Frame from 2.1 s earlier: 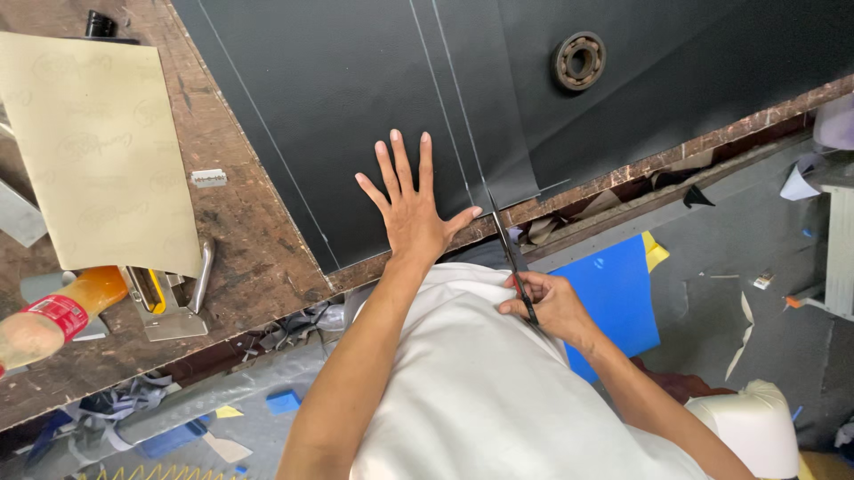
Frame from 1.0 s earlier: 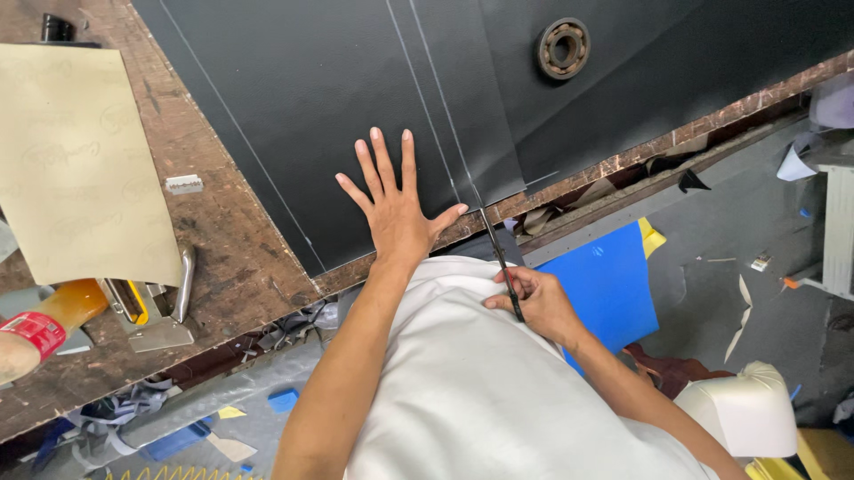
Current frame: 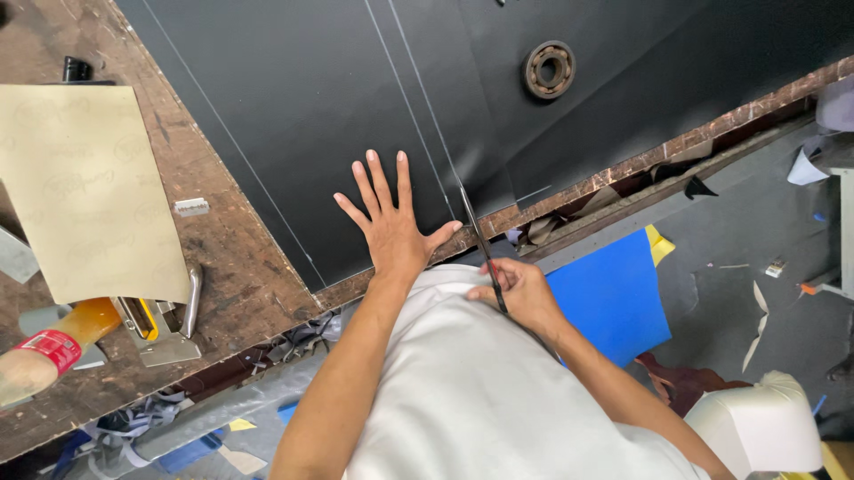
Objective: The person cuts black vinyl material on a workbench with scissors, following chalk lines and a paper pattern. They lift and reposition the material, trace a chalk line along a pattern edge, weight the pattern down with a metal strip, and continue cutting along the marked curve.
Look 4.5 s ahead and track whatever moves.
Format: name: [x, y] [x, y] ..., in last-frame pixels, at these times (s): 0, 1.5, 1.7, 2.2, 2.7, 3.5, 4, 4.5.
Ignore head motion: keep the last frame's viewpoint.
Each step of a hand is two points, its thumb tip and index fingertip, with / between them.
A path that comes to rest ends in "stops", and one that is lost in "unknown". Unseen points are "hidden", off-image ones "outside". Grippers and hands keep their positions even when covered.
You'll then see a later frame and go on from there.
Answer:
red and black scissors: [486, 253] [471, 215] [469, 208] [460, 188] [447, 161] [428, 110] [417, 77] [408, 46]
left hand: [462, 229]/[398, 155] [453, 239]/[469, 199] [450, 238]/[467, 202] [453, 242]/[466, 203] [450, 241]/[460, 211] [454, 246]/[474, 213] [457, 254]/[476, 222] [459, 257]/[479, 222]
right hand: [467, 297]/[481, 281] [453, 262]/[472, 254] [453, 257]/[467, 247] [447, 235]/[456, 226] [434, 207]/[443, 198] [412, 160]/[430, 154] [399, 130]/[417, 124] [391, 100]/[410, 98]

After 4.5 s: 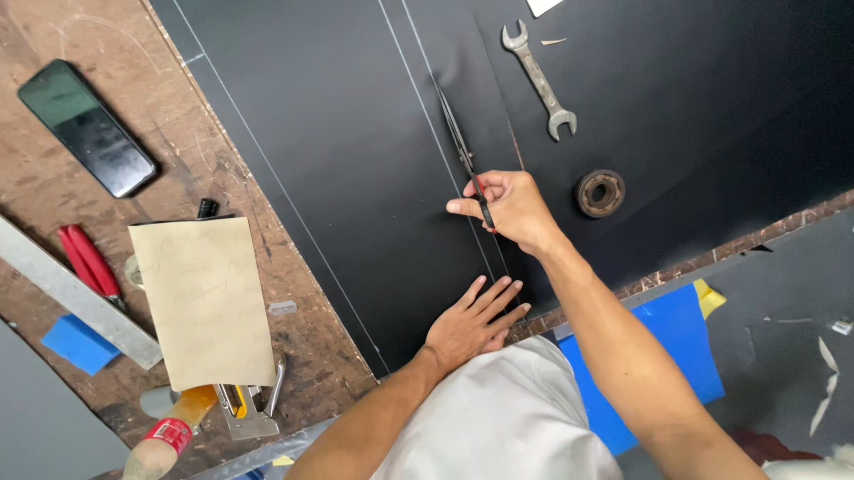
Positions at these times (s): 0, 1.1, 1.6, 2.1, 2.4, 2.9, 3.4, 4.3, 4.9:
red and black scissors: [467, 159] [445, 93] [433, 58] [420, 23] outside outside outside outside outside
left hand: [507, 333]/[526, 302] [511, 346]/[532, 314] [519, 349]/[536, 315] [520, 347]/[537, 317] [520, 349]/[539, 319] [523, 349]/[540, 319] [526, 346]/[542, 321] stops
right hand: [451, 205]/[467, 200] [422, 137]/[440, 139] [408, 100]/[423, 104] [389, 65]/[409, 68] [379, 39]/[404, 46] [362, 5]/[391, 13] outside outside outside

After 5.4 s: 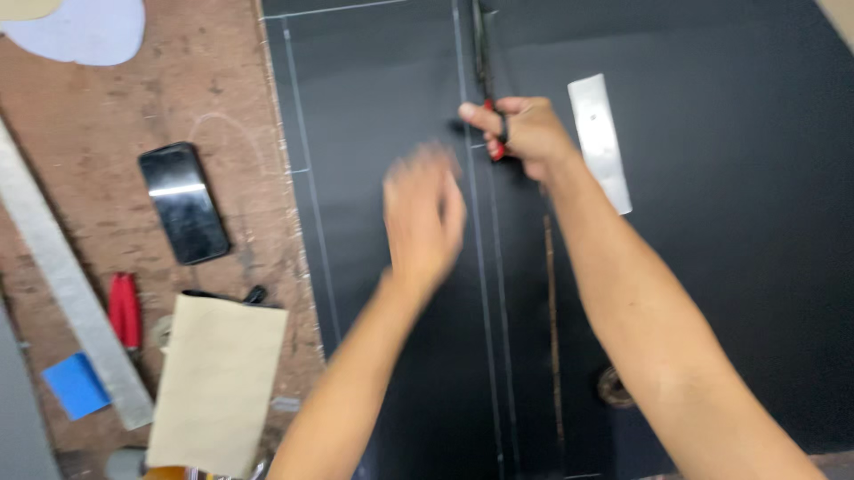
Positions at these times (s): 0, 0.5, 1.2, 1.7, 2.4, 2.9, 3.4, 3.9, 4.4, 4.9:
red and black scissors: [486, 83] [481, 92] outside outside outside outside [514, 2] [485, 3] [446, 9] [413, 14]
left hand: [449, 180]/[450, 161] [458, 124]/[452, 82] [452, 138]/[452, 106] [451, 138]/[453, 106] [455, 139]/[456, 107] [458, 140]/[458, 105] [462, 138]/[462, 106] [464, 137]/[464, 105] stops
right hand: [449, 101]/[462, 111] [455, 118]/[460, 131] [581, 31]/[572, 29] [581, 38]/[571, 19] [585, 32]/[575, 21] [569, 38]/[563, 17] [554, 39]/[549, 14] [529, 39]/[523, 11] [489, 47]/[482, 25] [453, 49]/[451, 26]

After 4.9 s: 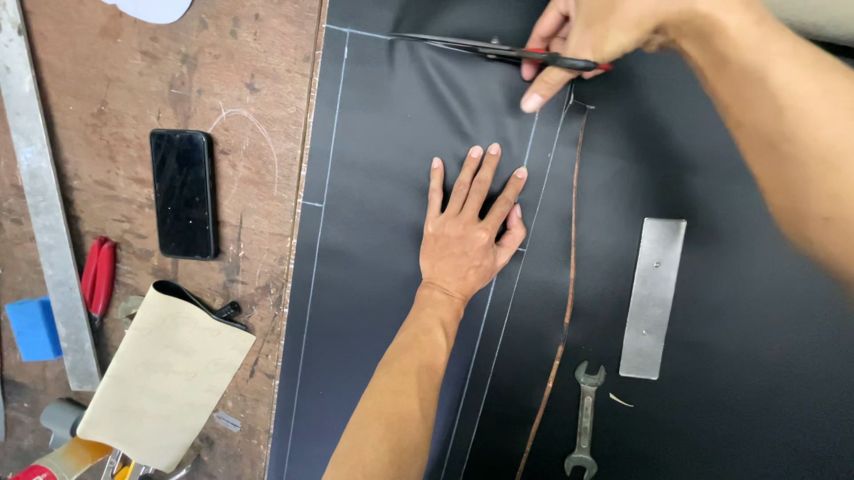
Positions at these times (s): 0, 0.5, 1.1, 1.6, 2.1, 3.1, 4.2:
red and black scissors: [500, 52] [471, 45] [442, 39] [433, 41] [592, 414] [547, 432] [720, 479]
chalk-lined black vinyl panel: [395, 287] [395, 287] [395, 287] [395, 287] [381, 306] [376, 474] outside
left hand: [513, 209]/[522, 174] [516, 210]/[524, 173] [519, 209]/[527, 172] [517, 204]/[523, 165] [506, 190]/[504, 172] [381, 388]/[382, 367] outside
right hand: [531, 108]/[539, 78] [487, 106]/[500, 76] [450, 105]/[464, 75] [417, 114]/[441, 77] outside outside outside

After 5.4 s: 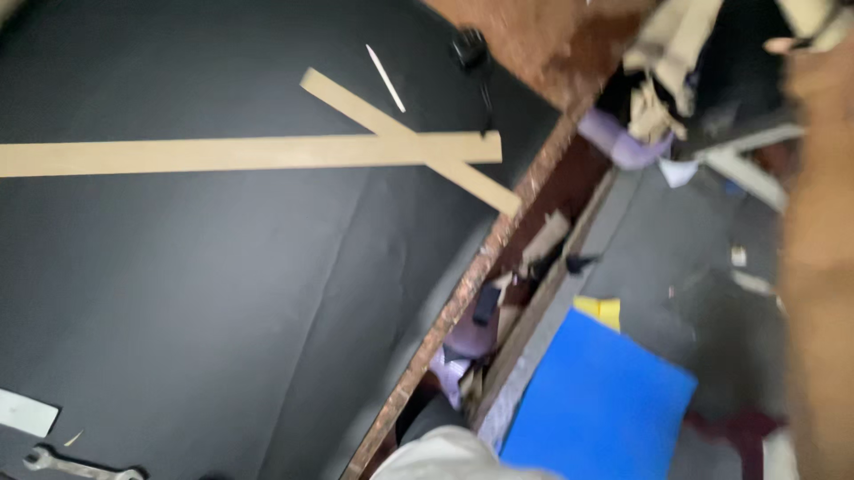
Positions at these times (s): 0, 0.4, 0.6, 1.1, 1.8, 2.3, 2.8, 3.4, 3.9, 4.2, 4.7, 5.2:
red and black scissors: hidden [543, 337] [516, 327] [406, 287] [266, 397] [254, 428] [250, 421] stops
narrow tapered black vinyl strip: [145, 424] [145, 424] [145, 424] [103, 449] outside outside outside outside outside outside outside [66, 474]
white chalk pencil: [386, 79] [386, 79] [386, 79] [386, 79] [386, 79] [386, 79] [386, 79] [334, 107] [289, 132] outside outside outside
right hand: [754, 32]/[787, 12] [515, 343]/[518, 348] [522, 357]/[528, 351] [453, 287]/[437, 263] [333, 360]/[324, 334] [300, 357]/[296, 334] [437, 170]/[440, 160] [429, 91]/[434, 86] [308, 133]/[303, 129] [229, 475]/[228, 471] outside outside

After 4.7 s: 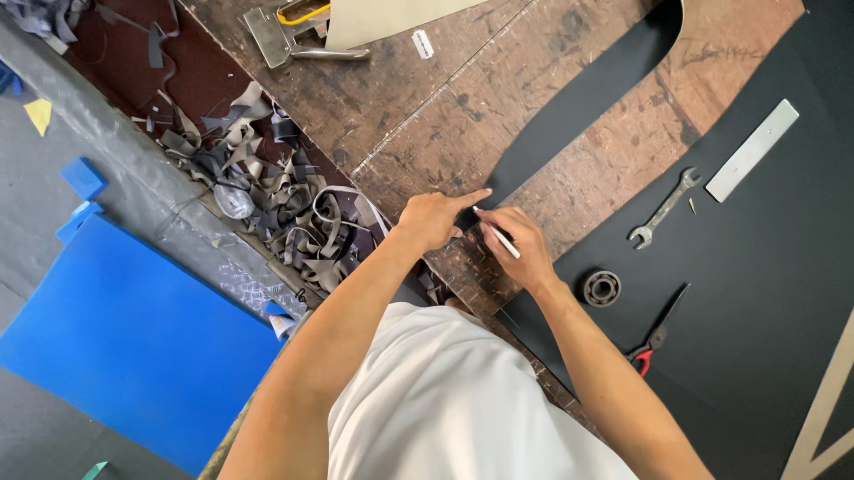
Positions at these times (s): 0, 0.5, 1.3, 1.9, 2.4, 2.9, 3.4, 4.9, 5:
narrow tapered black vinyl strip: [587, 100] [587, 98] [591, 95] [594, 94] [595, 89] [579, 102] [535, 163] outside outside
white chalk pencil: [499, 235] [513, 224] [524, 209] [539, 193] [550, 190] [587, 278] hidden outside outside
left hand: [459, 237]/[488, 188] [459, 238]/[491, 187] [452, 226]/[498, 171] [456, 225]/[497, 171] [458, 223]/[498, 170] [462, 244]/[481, 228] [523, 163]/[531, 147] outside/[608, 475] [623, 476]/[608, 469]
right hand: [484, 230]/[480, 213] [498, 226]/[489, 209] [507, 200]/[502, 188] [514, 184]/[511, 175] [526, 174]/[522, 171] [575, 251]/[561, 241] outside outside outside

